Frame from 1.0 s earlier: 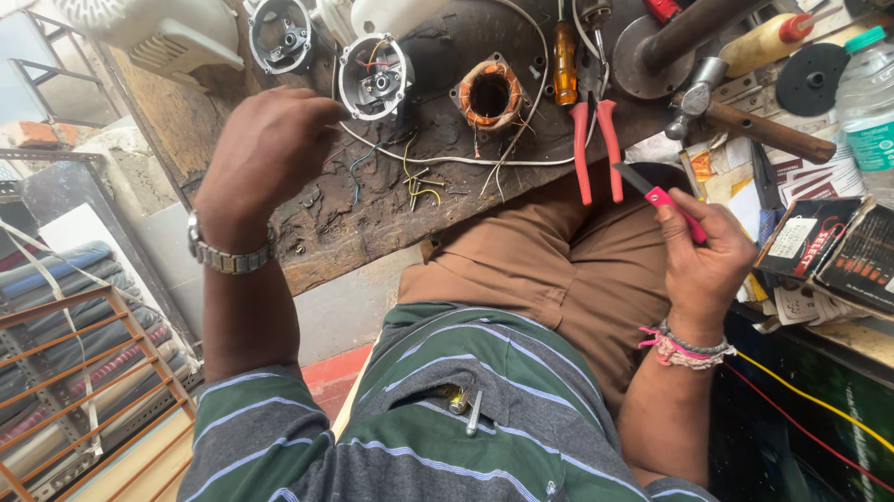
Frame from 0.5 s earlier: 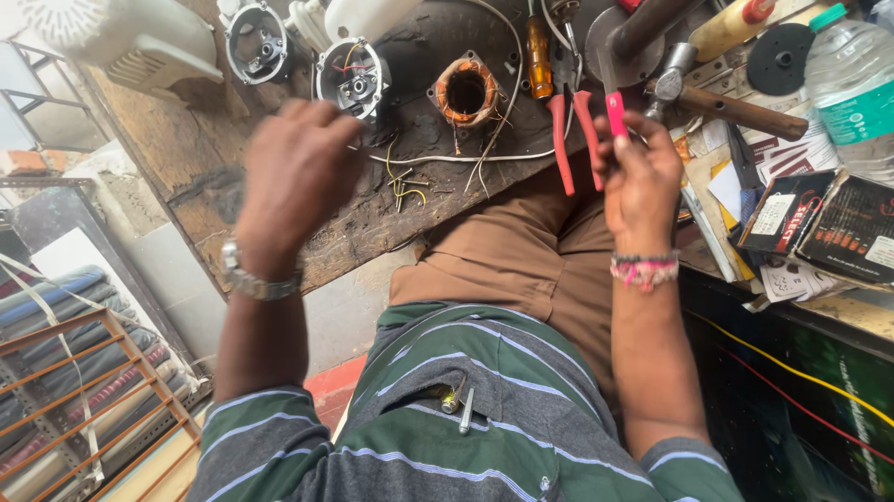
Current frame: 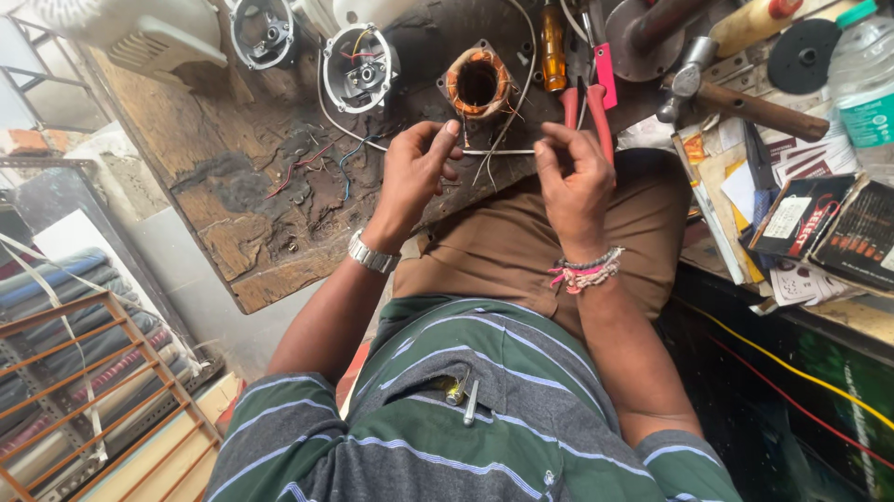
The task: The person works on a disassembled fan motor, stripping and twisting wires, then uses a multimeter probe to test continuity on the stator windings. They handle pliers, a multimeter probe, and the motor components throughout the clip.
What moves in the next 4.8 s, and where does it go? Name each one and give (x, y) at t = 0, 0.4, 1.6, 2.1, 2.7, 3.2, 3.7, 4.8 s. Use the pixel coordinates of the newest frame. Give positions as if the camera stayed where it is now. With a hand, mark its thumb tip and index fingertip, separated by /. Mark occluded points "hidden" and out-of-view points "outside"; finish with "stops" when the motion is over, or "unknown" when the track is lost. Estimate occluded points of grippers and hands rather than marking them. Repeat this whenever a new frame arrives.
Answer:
left hand: (454, 129)/(457, 145) (465, 151)/(467, 167) (469, 135)/(474, 151) (465, 131)/(471, 148) (474, 103)/(476, 109) (420, 101)/(403, 113) (432, 181)/(424, 180) (495, 132)/(496, 130)
right hand: (539, 140)/(547, 124) (521, 127)/(518, 135) (481, 169)/(483, 178) (487, 171)/(488, 179) (531, 252)/(530, 252) (544, 249)/(541, 249) (493, 144)/(496, 135) (564, 154)/(562, 153)

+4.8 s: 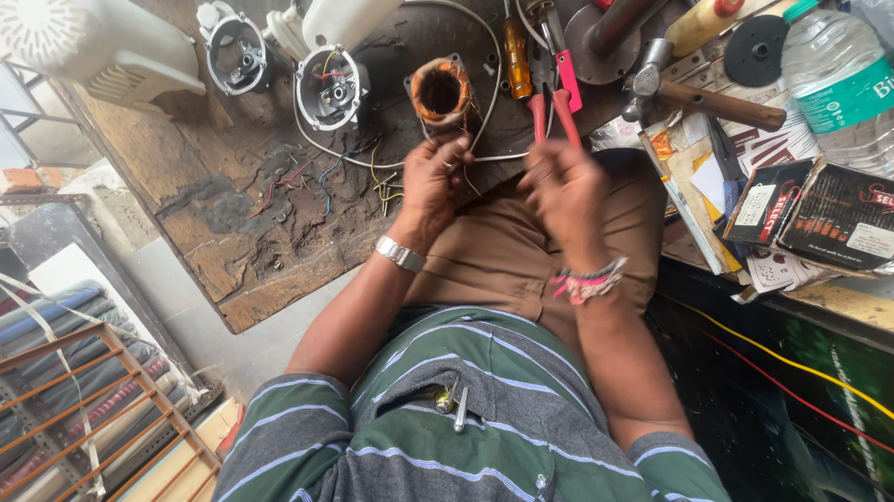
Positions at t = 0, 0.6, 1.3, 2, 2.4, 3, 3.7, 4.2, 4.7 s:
pink-handled blade knife: (564, 64) (556, 83) (477, 116) hidden hidden (575, 106) (565, 60) stops
copper-wound motor stator: (440, 92) (424, 95) stops
left hand: (462, 140)/(463, 139) (455, 153)/(458, 148) (453, 153)/(453, 143) (452, 156)/(447, 144) (452, 160)/(447, 144) (432, 195)/(432, 184) (351, 153)/(345, 154) (433, 60)/(422, 72) (433, 54)/(419, 57)
right hand: (530, 158)/(528, 157) (560, 101)/(563, 92) (502, 119)/(482, 111) (489, 111)/(471, 112) (480, 111)/(462, 116) (571, 113)/(581, 99) (562, 195)/(567, 182) stops

